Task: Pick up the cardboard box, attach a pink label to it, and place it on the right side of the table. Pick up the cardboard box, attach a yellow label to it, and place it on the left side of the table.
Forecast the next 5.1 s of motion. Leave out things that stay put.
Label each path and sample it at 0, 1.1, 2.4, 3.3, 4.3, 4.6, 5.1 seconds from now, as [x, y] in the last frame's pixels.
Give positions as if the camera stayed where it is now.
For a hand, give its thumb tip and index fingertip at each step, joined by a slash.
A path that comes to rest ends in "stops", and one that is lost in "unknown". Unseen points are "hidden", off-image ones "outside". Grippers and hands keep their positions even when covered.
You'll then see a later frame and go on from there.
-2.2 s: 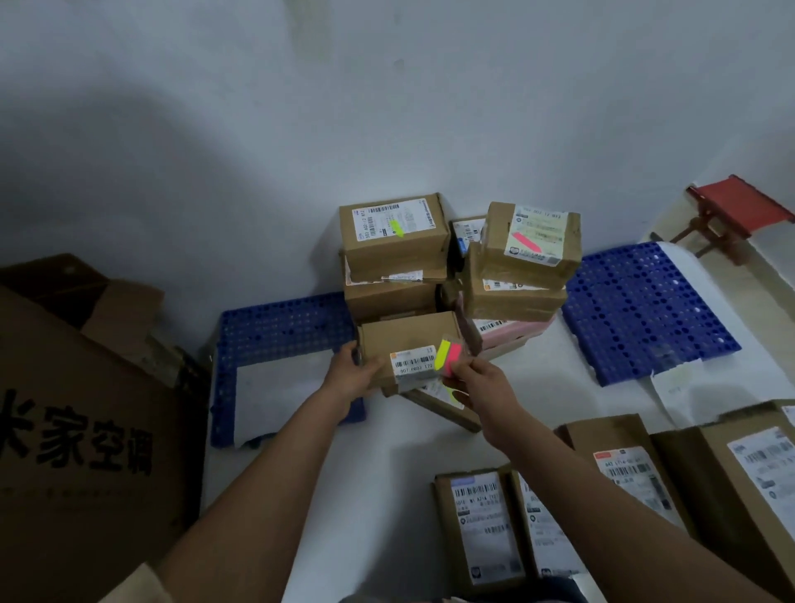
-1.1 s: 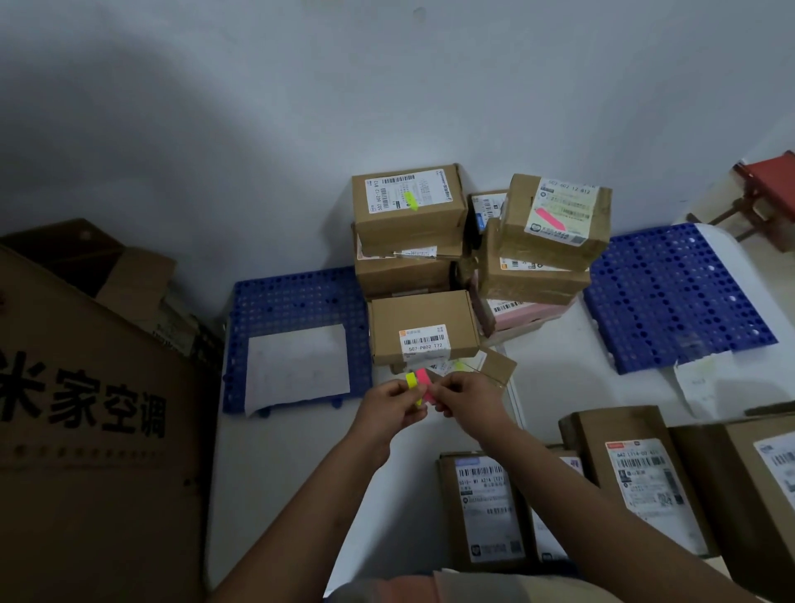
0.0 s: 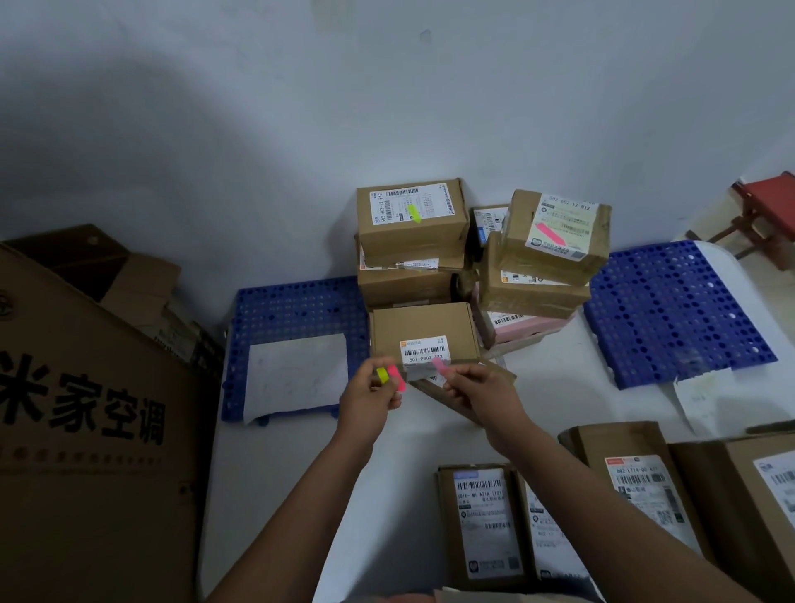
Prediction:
pad of yellow and pink sticky tabs: [390, 377] [371, 346] [455, 423] [509, 530] [468, 473] [467, 475] [470, 484]
cardboard box with purple-marked label: [481, 525] [481, 525] [481, 525] [460, 518] [406, 460] [412, 480] [451, 510]
pink sticky tab: [439, 363] [417, 343] [425, 344] stops
left hand: [393, 378]/[397, 361] [371, 375]/[393, 340] [457, 423]/[448, 383] [456, 537]/[435, 525] [397, 476]/[381, 456] [407, 495]/[389, 486] [409, 489]/[388, 485]
right hand: [442, 369]/[441, 377] [426, 334]/[436, 343] [463, 421]/[458, 434] [517, 525]/[512, 540] [474, 468]/[465, 473] [473, 474]/[466, 482] [479, 491]/[475, 493]

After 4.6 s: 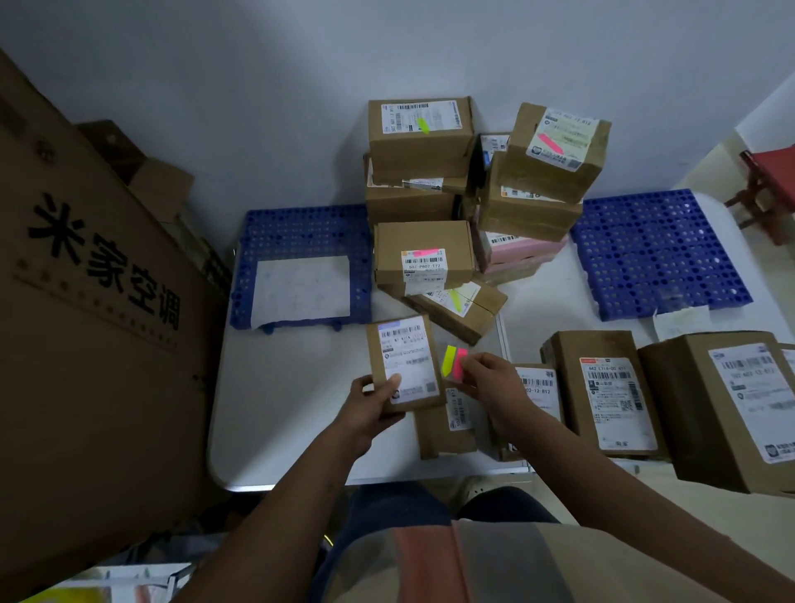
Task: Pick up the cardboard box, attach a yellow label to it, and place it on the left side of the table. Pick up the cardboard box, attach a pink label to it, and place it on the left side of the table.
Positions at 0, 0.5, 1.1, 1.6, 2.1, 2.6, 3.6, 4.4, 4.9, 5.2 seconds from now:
pad of yellow and pink sticky tabs: [455, 362] [457, 369] [456, 354] [463, 355] [481, 360] [471, 383] [420, 380] [456, 399] [440, 415] [452, 365]
cardboard box with purple-marked label: [405, 362] [438, 387] [438, 387] [438, 387] [438, 387] [438, 387] [349, 377] [292, 390] stops
narrow cardboard box with wraparound label: [445, 425] [445, 425] [445, 425] [445, 425] [445, 425] [445, 425] [445, 425] [445, 425] [411, 394] [393, 374]
yellow sticky tab: hidden hidden hidden [454, 364] [433, 373] [430, 407] [343, 393] [285, 404] stops
left hand: [400, 379]/[383, 377] [401, 377]/[382, 377] [446, 359]/[444, 362] [444, 353]/[448, 366] [421, 377]/[419, 389] [420, 401]/[413, 400] [346, 395]/[325, 382] [401, 427]/[388, 408] [404, 421]/[396, 393] [362, 373]/[367, 373]
right hand: [460, 361]/[454, 368] [464, 374]/[460, 378] [461, 356]/[455, 364] [463, 352]/[458, 361] [476, 358]/[473, 362] [468, 379]/[466, 381] [417, 379]/[413, 379] [455, 401]/[447, 406] [434, 415]/[431, 412] [449, 361]/[441, 356]

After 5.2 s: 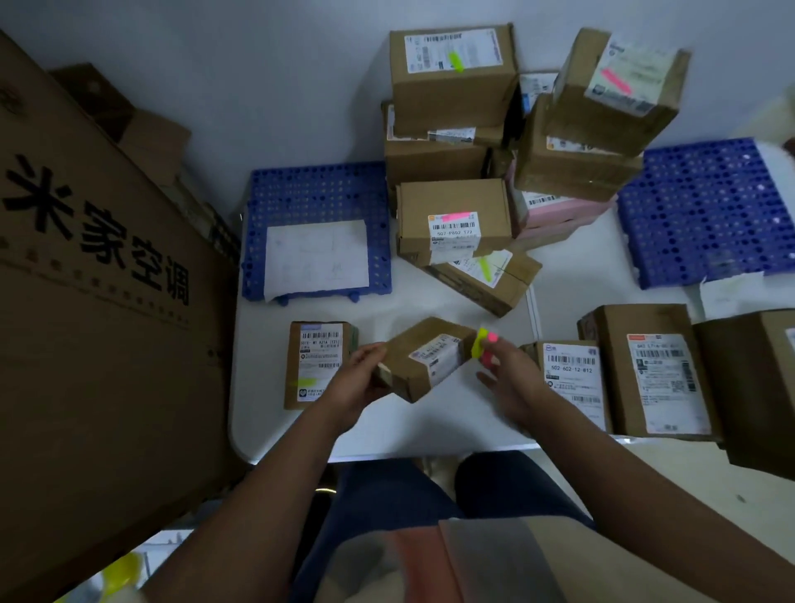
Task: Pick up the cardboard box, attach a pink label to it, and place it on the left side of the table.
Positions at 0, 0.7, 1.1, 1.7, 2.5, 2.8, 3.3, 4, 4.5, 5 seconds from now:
pad of yellow and pink sticky tabs: [484, 343] [513, 298] [525, 307] [527, 302] [416, 326] [379, 341] [378, 334] [383, 328] [295, 342] [283, 351]
narrow cardboard box with wraparound label: [426, 358] [448, 331] [449, 334] [452, 332] [305, 352] [298, 352] [289, 351] [289, 351] [289, 351] [311, 345]
pink sticky tab: hidden hidden hidden hidden hidden hidden hidden [391, 324] [389, 313] [356, 351]
left hand: [387, 351]/[391, 350] [394, 305]/[401, 299] [396, 283]/[414, 311] [400, 309]/[407, 302] [294, 379]/[273, 371] [317, 327]/[317, 325] [369, 324]/[372, 327] [377, 315]/[382, 315] [280, 334]/[289, 318] [303, 364]/[286, 335]
right hand: [481, 339]/[472, 333] [505, 297]/[491, 291] [518, 315]/[504, 298] [515, 307]/[506, 285] [408, 322]/[403, 319] [375, 336]/[373, 336] [385, 336]/[388, 338] [394, 317]/[393, 327] [400, 319]/[395, 327] [363, 360]/[360, 366]

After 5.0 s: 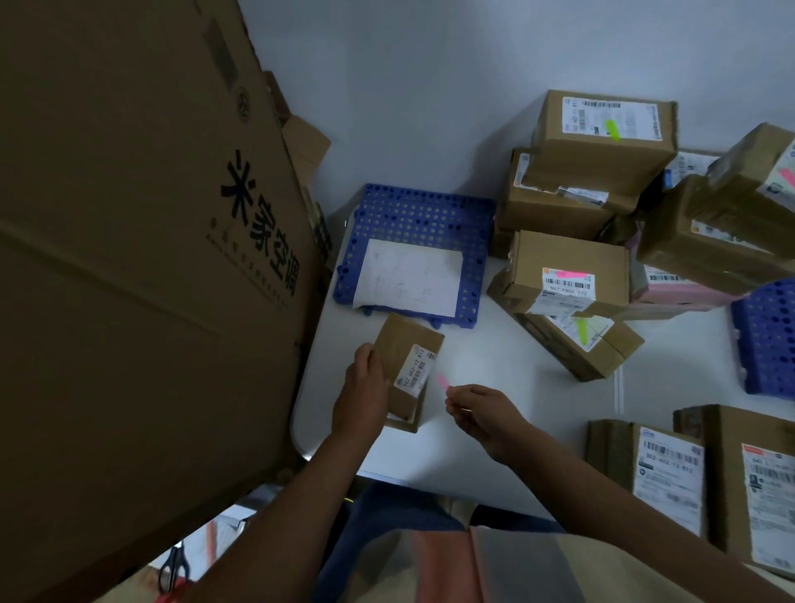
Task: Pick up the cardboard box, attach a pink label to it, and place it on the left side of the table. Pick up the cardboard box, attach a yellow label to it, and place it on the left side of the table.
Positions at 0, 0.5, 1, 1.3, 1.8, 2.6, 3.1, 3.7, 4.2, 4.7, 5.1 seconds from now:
pad of yellow and pink sticky tabs: [372, 362] [357, 366] hidden hidden hidden hidden hidden [502, 400] [703, 460] [688, 485] [684, 494]
narrow cardboard box with wraparound label: [405, 366] [400, 364] [400, 364] [405, 364] [391, 352] [404, 340] [404, 352] [416, 382] stops
pink sticky tab: [443, 382] [439, 379] [444, 371] [439, 371] [430, 355] [423, 353] [424, 368] [431, 378] [437, 387] stops
left hand: [385, 379]/[375, 347] [347, 362]/[357, 348] [330, 342]/[347, 339] [413, 381]/[374, 341] [415, 380]/[367, 335] [423, 363]/[381, 327] [425, 383]/[383, 332] [494, 362]/[489, 323] [631, 422]/[598, 401] [659, 471]/[630, 464] [653, 468]/[632, 462]
right hand: [449, 392]/[444, 397] [443, 390]/[438, 393] [448, 383]/[442, 385] [444, 384]/[433, 382] [433, 366]/[423, 368] [421, 341]/[419, 372] [449, 375]/[446, 378] [515, 379]/[496, 396] [714, 455]/[705, 472] [707, 469]/[690, 477] [698, 477]/[693, 483]

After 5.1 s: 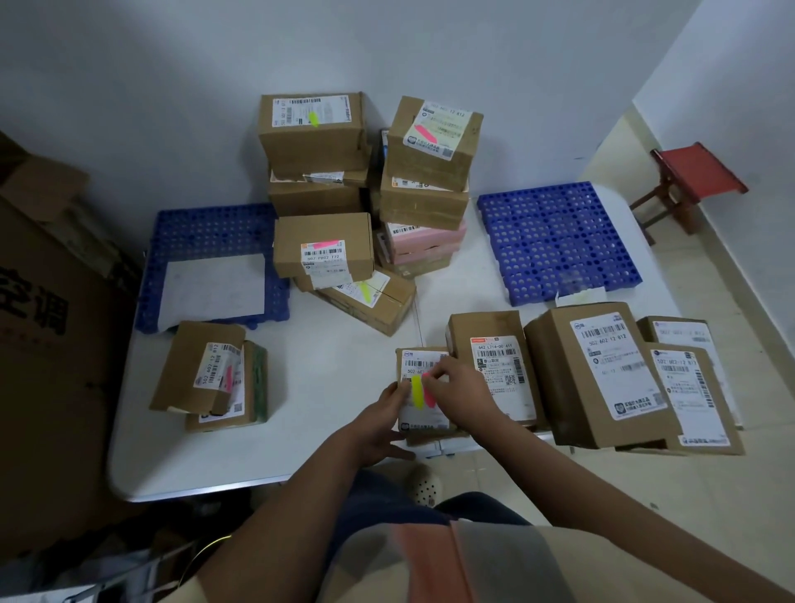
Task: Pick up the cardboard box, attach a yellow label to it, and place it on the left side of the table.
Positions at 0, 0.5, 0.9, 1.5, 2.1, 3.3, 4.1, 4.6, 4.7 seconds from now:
pad of yellow and pink sticky tabs: [424, 390] [417, 373] [381, 373] [233, 336] [210, 337] [247, 312] [239, 322] stops
small cardboard box with large white label: [424, 390] [365, 367] [328, 373] [198, 321] [178, 349] stops
yellow sticky tab: hidden hidden hidden hidden hidden [155, 329] [151, 341] [166, 340] [168, 339]
left hand: [411, 380]/[411, 385] [353, 373]/[355, 374] [313, 371]/[319, 381] [166, 314]/[175, 317] [135, 322]/[135, 325] [149, 328]/[162, 341] [148, 339]/[143, 358] [167, 336]/[144, 350] [169, 336]/[146, 349]
right hand: [429, 373]/[429, 380] [426, 360]/[421, 364] [385, 364]/[381, 373] [237, 324]/[231, 330] [211, 323]/[213, 329] [246, 302]/[240, 308] [235, 313]/[232, 322] [242, 309]/[237, 316] [243, 308]/[238, 316]

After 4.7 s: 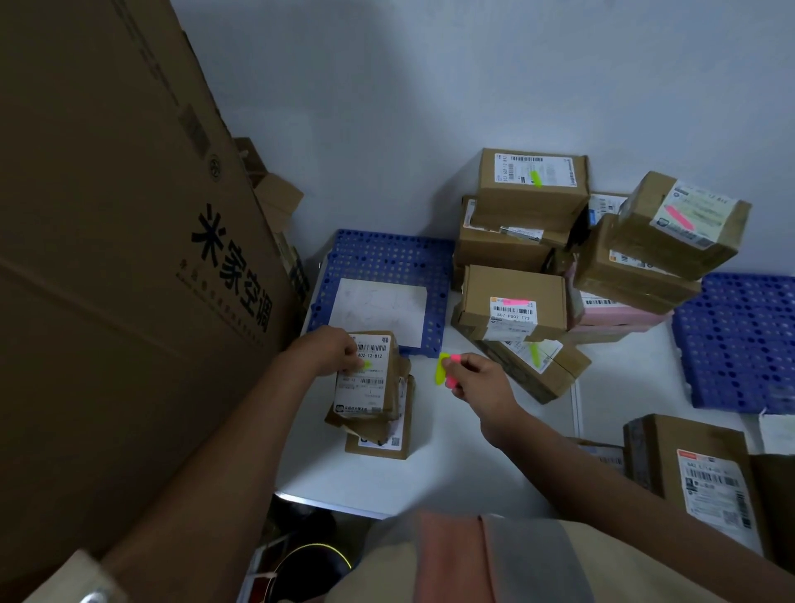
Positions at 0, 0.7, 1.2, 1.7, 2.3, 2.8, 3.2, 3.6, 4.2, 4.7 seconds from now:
pad of yellow and pink sticky tabs: [447, 369] [468, 373] [685, 437] [709, 493] [759, 472] outside outside [758, 488] [720, 485] [721, 482]
cardboard box with red-marked label: [701, 489] [701, 489] [701, 489] [687, 484] [680, 453] [689, 414] [690, 419] [626, 474] [657, 484] [657, 484]
left hand: [363, 362]/[345, 371] [383, 299]/[358, 330] [625, 428]/[604, 428] [718, 494]/[679, 478] [701, 493]/[642, 427] [696, 472]/[639, 396] [695, 474]/[634, 397] [643, 513]/[578, 459] [713, 493]/[700, 494] [697, 475]/[701, 490]
right hand: [447, 357]/[444, 365] [467, 364]/[463, 373] [686, 425]/[672, 443] [715, 488]/[707, 491] [760, 466]/[741, 473] outside/[794, 446] outside [752, 477]/[747, 482] [722, 480]/[705, 480] [726, 476]/[708, 476]

